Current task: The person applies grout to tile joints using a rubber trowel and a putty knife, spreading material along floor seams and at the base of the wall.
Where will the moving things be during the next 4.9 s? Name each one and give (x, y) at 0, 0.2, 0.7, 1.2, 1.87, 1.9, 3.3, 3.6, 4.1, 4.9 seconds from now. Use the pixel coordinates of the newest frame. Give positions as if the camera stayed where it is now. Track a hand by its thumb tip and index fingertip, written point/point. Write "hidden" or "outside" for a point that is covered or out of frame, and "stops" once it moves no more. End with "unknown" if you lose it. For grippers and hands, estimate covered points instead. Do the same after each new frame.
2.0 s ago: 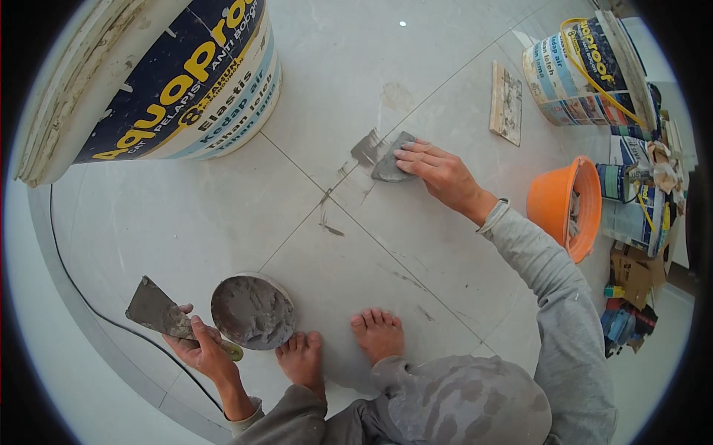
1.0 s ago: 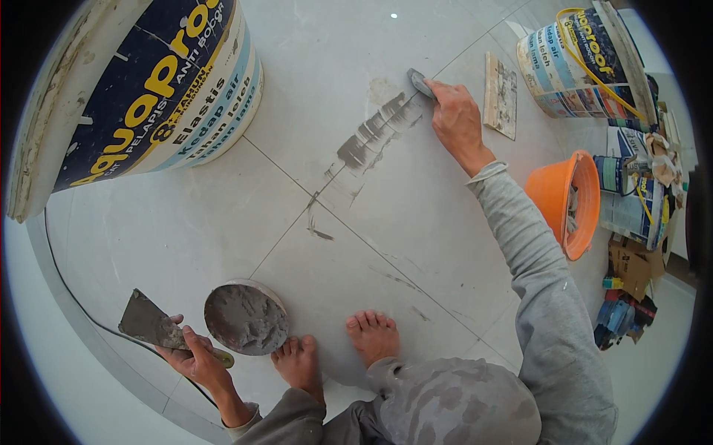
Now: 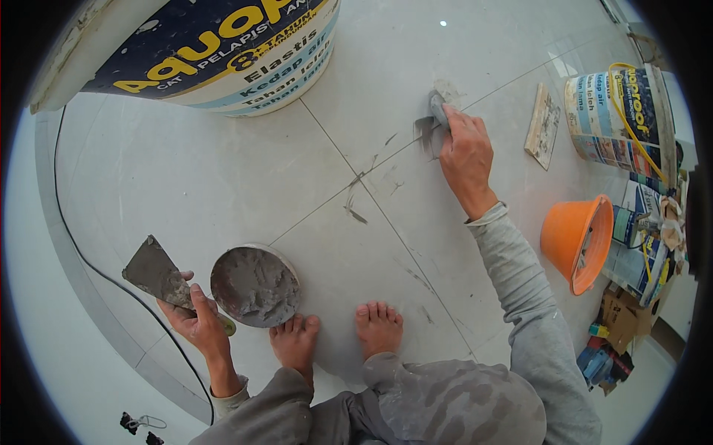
putty knife with yellow-green handle: (169, 285) (169, 286) (195, 300) (188, 317) (151, 307) (151, 303) (148, 322) (150, 327) (152, 353) (168, 380)
grey rubber grout trowel: (438, 109) (351, 176) (340, 219) (317, 239) (281, 277) (283, 279) (367, 209) (379, 171) (228, 298) (207, 289)
round bowl of grey grout: (255, 286) (255, 286) (252, 288) (232, 300) (180, 274) (179, 269) (155, 234) stops
left hand: (193, 282)/(176, 274) (192, 284)/(173, 275) (214, 298)/(198, 291) (205, 317)/(189, 312) (167, 298)/(153, 298) (166, 294)/(152, 293) (157, 316)/(153, 313) (160, 320)/(153, 317) (162, 345)/(154, 344) (180, 376)/(171, 374)
right hand: (453, 126)/(448, 102) (377, 189)/(364, 168) (365, 232)/(343, 220) (339, 243)/(317, 227) (300, 278)/(277, 264) (304, 289)/(281, 277) (395, 215)/(369, 195) (393, 183)/(381, 152) (245, 301)/(222, 291) (227, 294)/(199, 288)

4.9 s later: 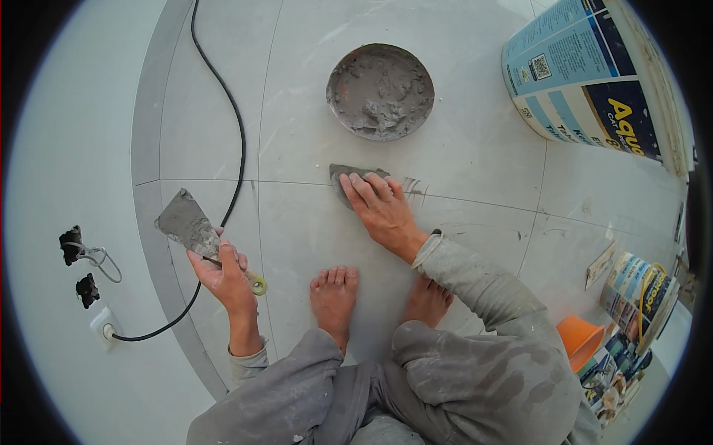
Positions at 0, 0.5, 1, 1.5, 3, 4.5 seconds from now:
putty knife with yellow-green handle: (199, 235) (222, 229) (236, 230) (244, 256) (295, 264) (251, 287)
grey rubber grout trowel: (354, 182) (403, 221) (393, 193) (314, 202) (330, 237) (276, 184)
left hand: (224, 241)/(209, 231) (239, 242)/(230, 226) (252, 245)/(242, 227) (248, 269)/(249, 256) (281, 288)/(287, 255) (258, 308)/(228, 284)
right hand: (366, 202)/(351, 174) (424, 234)/(409, 210) (398, 211)/(402, 180) (323, 200)/(314, 190) (347, 233)/(329, 218) (289, 172)/(272, 174)

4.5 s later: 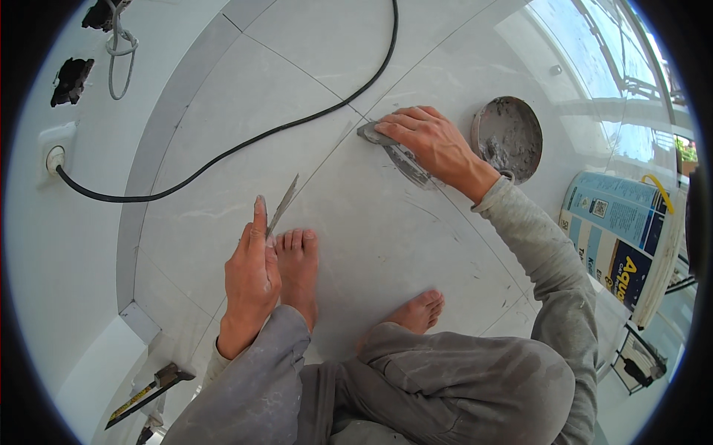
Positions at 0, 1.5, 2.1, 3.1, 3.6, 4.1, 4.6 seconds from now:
putty knife with yellow-green handle: (278, 214) (285, 193) (275, 177) (307, 123) (308, 108) (276, 88) (271, 93)
grey rubber grout trowel: (379, 133) (350, 176) (362, 167) (398, 154) (416, 62) (390, 82) (401, 95)
left hand: (267, 241)/(255, 195) (276, 220)/(270, 176) (272, 202)/(254, 154) (308, 141)/(296, 105) (312, 125)/(300, 93) (289, 101)/(270, 79) (285, 110)/(263, 88)
right hand: (402, 133)/(383, 122) (363, 200)/(363, 167) (378, 189)/(387, 152) (417, 168)/(411, 143) (434, 72)/(431, 67) (417, 91)/(412, 85) (421, 100)/(419, 96)

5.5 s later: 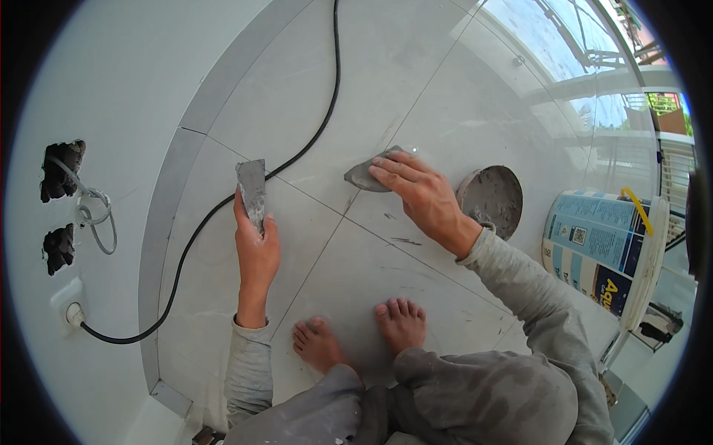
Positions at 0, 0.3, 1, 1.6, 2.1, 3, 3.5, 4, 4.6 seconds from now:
putty knife with yellow-green handle: (253, 197) (254, 199) (250, 198) (248, 201) (251, 201) (252, 202) (255, 196) (270, 220) (342, 265)
grey rubber grout trowel: (373, 172) (391, 192) (403, 116) (445, 106) (442, 58) (437, 94) (389, 193) (376, 204) (369, 224)
left hand: (268, 214)/(238, 186) (268, 216)/(239, 188) (265, 215)/(235, 188) (263, 218)/(235, 191) (266, 217)/(236, 189) (266, 220)/(238, 190) (270, 216)/(239, 187) (282, 236)/(274, 218) (342, 279)/(348, 264)
right hand: (392, 183)/(373, 166) (415, 199)/(391, 186) (424, 120)/(409, 109) (467, 107)/(450, 98) (454, 80)/(440, 61) (455, 96)/(441, 91) (418, 191)/(398, 175) (403, 209)/(388, 192) (380, 235)/(365, 221)

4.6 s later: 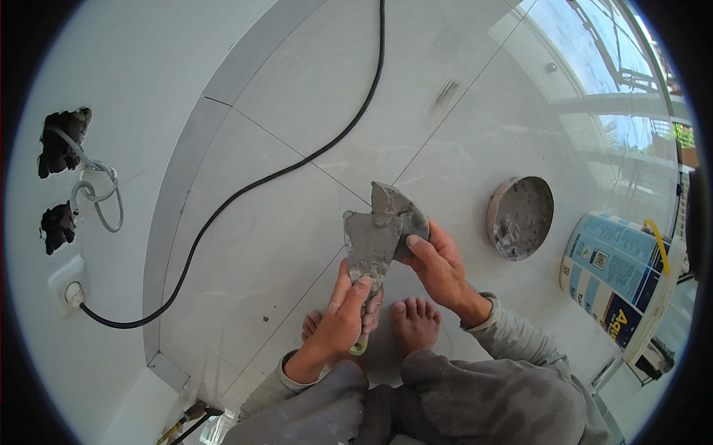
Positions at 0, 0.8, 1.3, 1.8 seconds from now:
putty knife with yellow-green handle: (368, 259) (387, 252) (359, 250) (325, 240)
grey rubber grout trowel: (401, 219) (447, 222) (477, 93) (390, 191)
left hand: (366, 274)/(373, 258) (358, 276)/(370, 226) (343, 281)/(337, 229) (322, 269)/(307, 221)
right hand: (412, 233)/(397, 216) (469, 216)/(454, 206) (478, 104)/(483, 76) (397, 221)/(392, 189)

